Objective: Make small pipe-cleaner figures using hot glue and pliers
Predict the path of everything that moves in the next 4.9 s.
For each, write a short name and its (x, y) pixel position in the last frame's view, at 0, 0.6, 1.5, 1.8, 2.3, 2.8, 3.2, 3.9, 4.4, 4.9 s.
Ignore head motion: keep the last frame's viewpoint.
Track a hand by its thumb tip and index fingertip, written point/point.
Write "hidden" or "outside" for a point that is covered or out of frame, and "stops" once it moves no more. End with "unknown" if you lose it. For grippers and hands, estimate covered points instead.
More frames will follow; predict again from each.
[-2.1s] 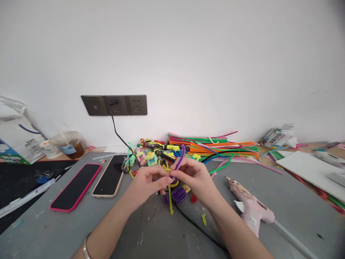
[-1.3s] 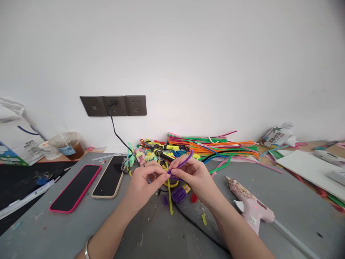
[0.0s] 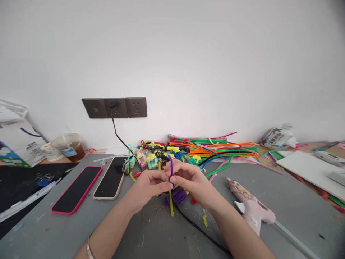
purple pipe cleaner: (172, 168) (170, 166) (175, 167) (176, 168) (175, 183) (176, 179) (173, 176) (171, 170) stops
left hand: (176, 185)/(169, 190) (174, 177)/(170, 182) (171, 175)/(169, 180) (172, 176)/(170, 182) (167, 168)/(167, 172) (167, 171)/(165, 173) (172, 180)/(167, 183) (173, 180)/(171, 183) (169, 175)/(167, 184) (171, 175)/(168, 179)
right hand: (170, 178)/(170, 178) (167, 171)/(171, 175) (170, 169)/(173, 171) (170, 170)/(173, 171) (172, 175)/(172, 185) (169, 176)/(169, 180) (172, 177)/(170, 180) (167, 175)/(173, 178) (168, 168)/(172, 172) (169, 169)/(174, 175)

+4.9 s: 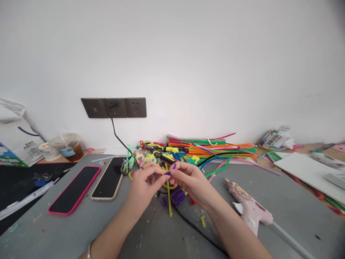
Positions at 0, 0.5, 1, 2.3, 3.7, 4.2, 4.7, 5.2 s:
purple pipe cleaner: (170, 170) (175, 177) (171, 177) (167, 173) (167, 175) (154, 164) (151, 159) (159, 164)
purple pipe cleaner: hidden hidden hidden hidden hidden (159, 176) (166, 165) (187, 150)
left hand: (170, 176)/(167, 180) (165, 170)/(165, 177) (173, 177)/(168, 187) (168, 176)/(169, 180) (165, 175)/(167, 179) (152, 164)/(153, 166) (150, 163)/(152, 165) (161, 163)/(163, 170)
right hand: (168, 170)/(173, 176) (170, 174)/(170, 182) (172, 178)/(173, 179) (169, 171)/(170, 173) (169, 172)/(169, 177) (173, 174)/(170, 175) (177, 165)/(176, 169) (186, 153)/(182, 162)

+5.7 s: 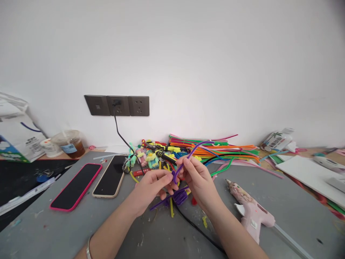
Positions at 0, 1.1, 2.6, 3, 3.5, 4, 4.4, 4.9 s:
purple pipe cleaner: (172, 175) (171, 173) (160, 174) (165, 183) (170, 188) (167, 171) (164, 168) (170, 168)
purple pipe cleaner: (190, 154) (191, 154) (195, 159) (185, 166) (183, 154) (192, 164) (188, 188) (196, 168)
left hand: (178, 173)/(177, 185) (177, 172)/(175, 185) (168, 179)/(162, 189) (170, 176)/(167, 185) (174, 180)/(167, 187) (170, 169)/(164, 179) (166, 163)/(163, 172) (167, 169)/(167, 169)
right hand: (184, 159)/(176, 165) (182, 158)/(177, 166) (175, 164)/(175, 166) (168, 176)/(169, 179) (170, 173)/(168, 174) (171, 169)/(171, 173) (166, 176)/(166, 177) (174, 167)/(175, 169)

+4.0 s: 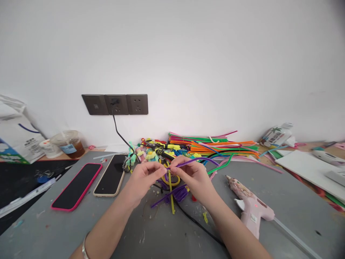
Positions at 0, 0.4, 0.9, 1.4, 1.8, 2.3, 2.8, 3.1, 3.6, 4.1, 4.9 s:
purple pipe cleaner: (191, 161) (188, 185) (196, 164) (192, 161) (182, 155) (180, 160) (180, 185) (188, 174) (189, 163) (176, 165) (178, 178)
left hand: (170, 167)/(164, 177) (166, 161)/(163, 169) (167, 167)/(167, 166) (170, 171)/(169, 178) (175, 178)/(170, 186) (175, 179)/(166, 182) (167, 165)/(159, 176) (169, 165)/(164, 170) (168, 170)/(168, 174) (176, 179)/(169, 187) (170, 170)/(166, 174)
right hand: (171, 167)/(171, 171) (166, 174)/(166, 174) (174, 164)/(174, 166) (173, 168)/(174, 173) (170, 173)/(172, 177) (170, 171)/(169, 175) (167, 177)/(168, 178) (172, 170)/(170, 173) (174, 166)/(175, 169) (169, 174)/(174, 178) (171, 173)/(172, 177)

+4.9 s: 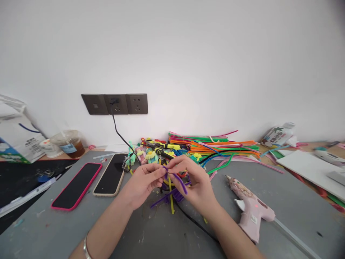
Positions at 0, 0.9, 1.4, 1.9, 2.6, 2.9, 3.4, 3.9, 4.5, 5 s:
purple pipe cleaner: (177, 178) (174, 170) (169, 171) (174, 170) (170, 168) (169, 167) (171, 168) (167, 184) (168, 175) (166, 166)
left hand: (169, 170)/(165, 174) (175, 179)/(170, 186) (177, 180)/(170, 189) (175, 175)/(169, 186) (167, 164)/(165, 167) (169, 165)/(165, 168) (172, 172)/(169, 169) (170, 179)/(168, 189) (173, 178)/(168, 187) (170, 166)/(168, 171)
right hand: (170, 173)/(171, 177) (171, 173)/(171, 178) (169, 175)/(170, 181) (171, 168)/(174, 172) (168, 172)/(169, 172) (173, 169)/(173, 171) (174, 166)/(175, 170) (169, 177)/(170, 182) (169, 169)/(171, 173) (172, 169)/(170, 176)

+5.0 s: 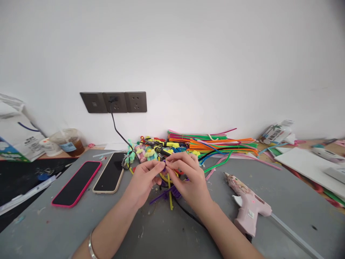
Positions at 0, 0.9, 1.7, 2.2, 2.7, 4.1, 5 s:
purple pipe cleaner: (164, 163) (166, 165) (145, 150) (155, 155) (163, 162) (163, 175) (156, 205)
purple pipe cleaner: (168, 191) (168, 191) (164, 193) (162, 182) (158, 181) stops
left hand: (168, 163)/(167, 168) (165, 165)/(164, 167) (145, 148)/(142, 150) (154, 154)/(152, 155) (161, 162)/(160, 157) (166, 169)/(165, 168) (160, 158)/(155, 167)
right hand: (170, 166)/(168, 172) (168, 165)/(169, 168) (161, 183)/(164, 186) (167, 171)/(167, 177) (169, 164)/(170, 169) (167, 173)/(170, 180) (170, 164)/(174, 161)

